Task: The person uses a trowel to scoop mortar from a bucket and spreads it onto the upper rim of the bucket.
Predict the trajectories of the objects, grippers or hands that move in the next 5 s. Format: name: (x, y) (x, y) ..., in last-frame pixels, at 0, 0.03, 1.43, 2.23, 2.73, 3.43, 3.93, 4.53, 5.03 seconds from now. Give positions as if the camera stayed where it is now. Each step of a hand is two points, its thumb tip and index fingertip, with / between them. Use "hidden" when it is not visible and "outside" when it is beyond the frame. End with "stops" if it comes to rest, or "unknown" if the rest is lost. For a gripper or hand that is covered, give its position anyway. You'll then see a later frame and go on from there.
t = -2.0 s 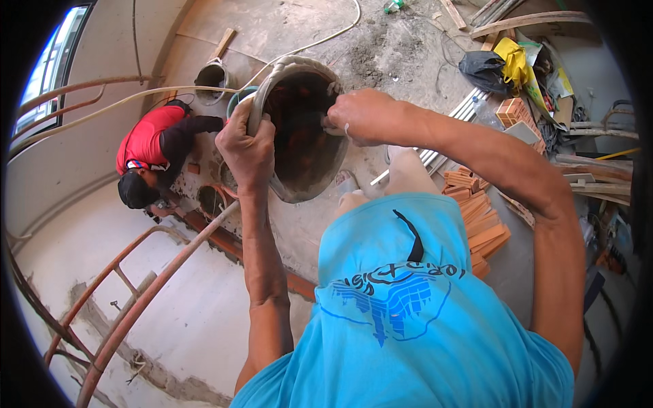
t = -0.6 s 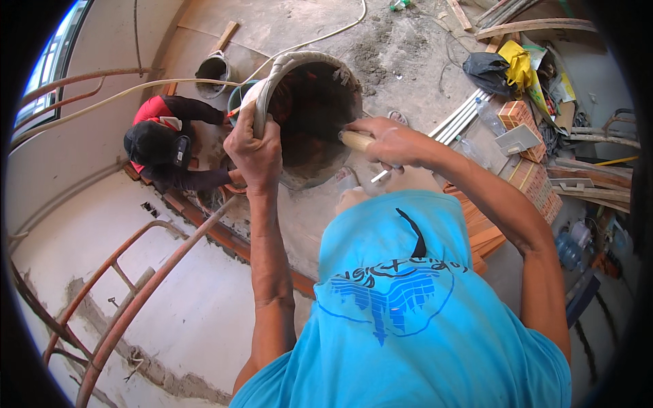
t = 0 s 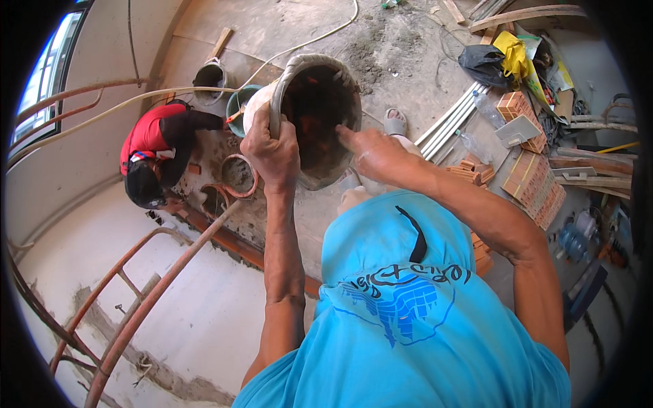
mortar-caked orange bucket: (308, 120) (307, 121) (307, 127) (292, 137) (299, 131) (305, 132) (297, 121) (282, 109) (284, 113)
wooden-handled trowel: (338, 131) (337, 133) (336, 145) (332, 132) (335, 132) (329, 130) (333, 136) (321, 135) (326, 138)
left hand: (279, 117)/(272, 97) (280, 117)/(273, 97) (271, 124)/(263, 108) (248, 143)/(242, 130) (245, 143)/(236, 130) (249, 128)/(242, 114) (238, 132)/(231, 115) (227, 129)/(216, 115) (229, 138)/(219, 124)
right hand: (363, 155)/(343, 127) (362, 156)/(342, 130) (370, 163)/(341, 143) (381, 163)/(344, 141) (375, 157)/(346, 138) (366, 146)/(349, 133) (376, 175)/(348, 142) (366, 174)/(333, 140) (360, 170)/(333, 143)

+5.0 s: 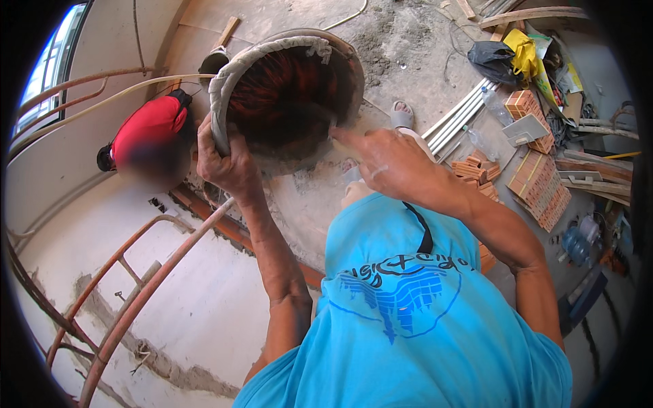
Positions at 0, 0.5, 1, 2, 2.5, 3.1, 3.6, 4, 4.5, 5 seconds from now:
mortar-caked orange bucket: (287, 100) (286, 105) (286, 105) (277, 102) (280, 99) (284, 99) (290, 107) (290, 116) (284, 113) (288, 110)
wooden-handled trowel: (330, 126) (328, 126) (324, 125) (318, 126) (319, 118) (315, 121) (327, 102) (323, 121) (313, 132) (348, 118)
left hand: (230, 124)/(220, 111) (226, 131)/(218, 117) (229, 127)/(225, 112) (222, 128)/(212, 118) (225, 123)/(217, 109) (230, 115)/(220, 103) (241, 114)/(233, 97) (244, 110)/(237, 94) (236, 114)/(230, 99) (235, 116)/(227, 104)
right hand: (363, 160)/(336, 132) (361, 160)/(335, 126) (360, 160)/(334, 126) (353, 157)/(328, 126) (354, 151)/(332, 124) (348, 153)/(329, 131) (361, 134)/(338, 111) (350, 150)/(341, 140) (341, 144)/(323, 131) (405, 139)/(367, 117)

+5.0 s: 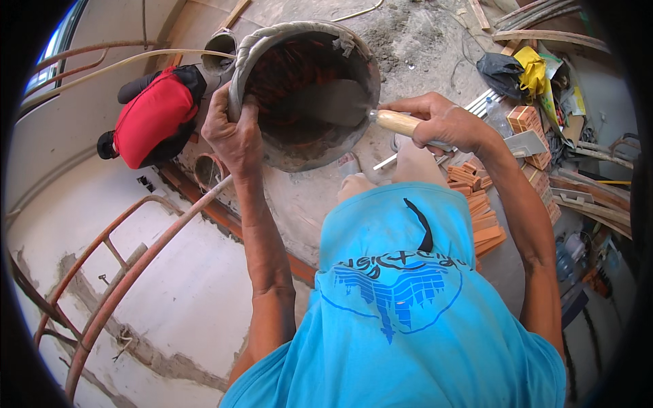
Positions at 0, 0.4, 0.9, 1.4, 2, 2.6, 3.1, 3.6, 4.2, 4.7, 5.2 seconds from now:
mortar-caked orange bucket: (304, 96) (312, 99) (327, 101) (326, 111) (319, 112) (295, 107) (293, 115) (288, 125) (293, 141) (292, 163) (285, 224)
wooden-handled trowel: (365, 112) (365, 116) (361, 107) (352, 128) (346, 139) (371, 132) (382, 136) (399, 131) (378, 138) (360, 156) (365, 145)
left hand: (247, 95)/(240, 82) (256, 99)/(249, 84) (279, 93)/(274, 75) (279, 98)/(275, 80) (270, 104)/(266, 87) (242, 113)/(236, 107) (247, 127)/(242, 124) (247, 148)/(240, 142) (259, 167)/(253, 163) (266, 189)/(260, 187) (281, 257)/(274, 256)
right hand: (422, 142)/(383, 114) (417, 145)/(380, 120) (394, 138)/(369, 112) (384, 155)/(360, 131) (378, 162)/(351, 140) (443, 161)/(399, 135) (448, 163)/(410, 139) (469, 169)/(428, 135) (450, 174)/(408, 140) (426, 181)/(386, 154) (427, 147)/(389, 137)

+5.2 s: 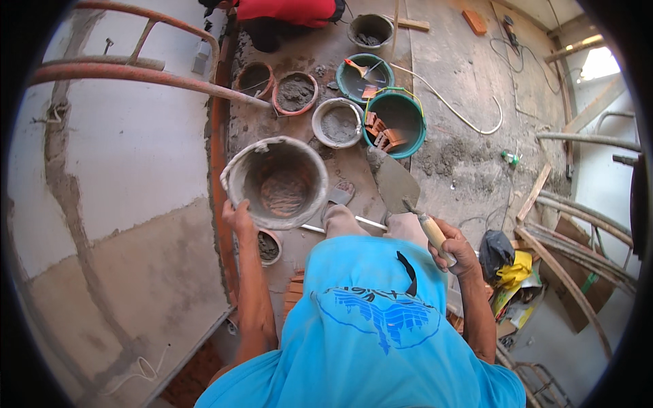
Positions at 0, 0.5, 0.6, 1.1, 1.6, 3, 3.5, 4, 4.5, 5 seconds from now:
mortar-caked orange bucket: (276, 184) (250, 233) (248, 237) (229, 242) (227, 254) (242, 266) (218, 233) (192, 223) (189, 224) (187, 221)
wooden-handled trowel: (408, 205) (392, 187) (379, 184) (319, 151) (305, 108) (304, 99) (269, 129) (214, 182) (191, 200) (210, 206)
left hand: (246, 202)/(241, 194) (233, 259)/(225, 253) (231, 262)/(224, 256) (213, 262)/(209, 258) (212, 277)/(208, 273) (226, 290)/(225, 291) (205, 257)/(201, 255) (186, 242)/(175, 235) (183, 244)/(170, 235) (179, 241)/(168, 232)
right hand: (445, 248)/(424, 217) (426, 214)/(409, 194) (410, 207)/(396, 189) (337, 167)/(333, 153) (315, 118)/(315, 110) (311, 108)/(314, 104) (292, 140)/(288, 136) (242, 178)/(218, 178) (216, 201)/(196, 201) (232, 208)/(217, 209)

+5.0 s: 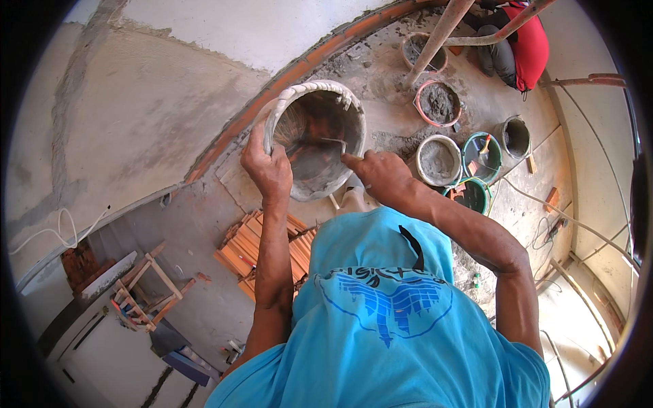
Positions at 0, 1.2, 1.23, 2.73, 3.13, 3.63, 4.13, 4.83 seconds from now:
mortar-caked orange bucket: (312, 140) (281, 122) (281, 121) (285, 101) (290, 101) (290, 109) (289, 115) (298, 110)
wooden-handled trowel: (340, 144) (321, 162) (322, 161) (324, 148) (329, 141) (324, 154) (351, 116) (342, 127)
left hand: (272, 146)/(267, 120) (239, 139)/(235, 107) (238, 138)/(234, 106) (249, 124)/(244, 92) (252, 119)/(250, 92) (260, 121)/(259, 98) (264, 125)/(262, 97) (265, 118)/(264, 93)
right hand: (367, 178)/(345, 156) (368, 188)/(341, 167) (371, 186)/(343, 165) (361, 187)/(338, 152) (360, 191)/(343, 152) (357, 190)/(338, 157) (376, 162)/(357, 132) (370, 170)/(346, 143)

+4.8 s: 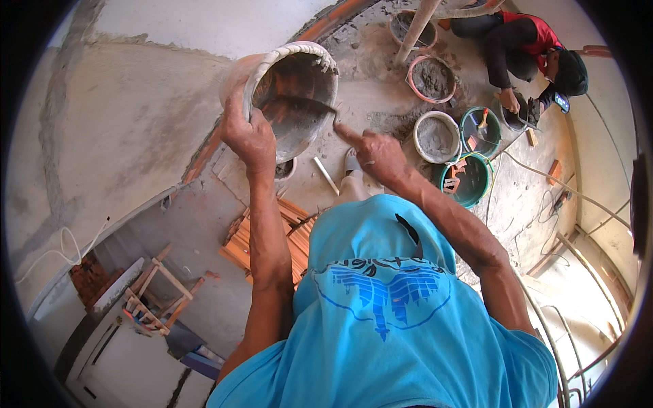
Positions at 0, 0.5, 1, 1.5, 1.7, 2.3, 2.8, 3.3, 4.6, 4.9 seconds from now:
mortar-caked orange bucket: (283, 99) (293, 95) (285, 85) (289, 86) (283, 90) (281, 92) (268, 91) (268, 92) (252, 58) (255, 81)
wooden-handled trowel: (332, 111) (317, 125) (315, 121) (319, 119) (295, 135) (314, 131) (330, 126) (338, 131) (315, 94) (320, 128)
left hand: (250, 111)/(245, 86) (252, 112)/(246, 90) (242, 108)/(234, 85) (244, 108)/(232, 87) (241, 110)/(229, 90) (239, 113)/(226, 94) (235, 116)/(223, 93) (250, 113)/(250, 90) (240, 95)/(249, 69) (234, 100)/(234, 72)
right hand: (365, 153)/(337, 128) (352, 160)/(327, 132) (347, 163)/(326, 129) (346, 161)/(329, 125) (334, 179)/(312, 143) (339, 169)/(321, 134) (357, 168)/(338, 134) (371, 168)/(349, 143) (345, 132)/(324, 101) (353, 160)/(330, 131)

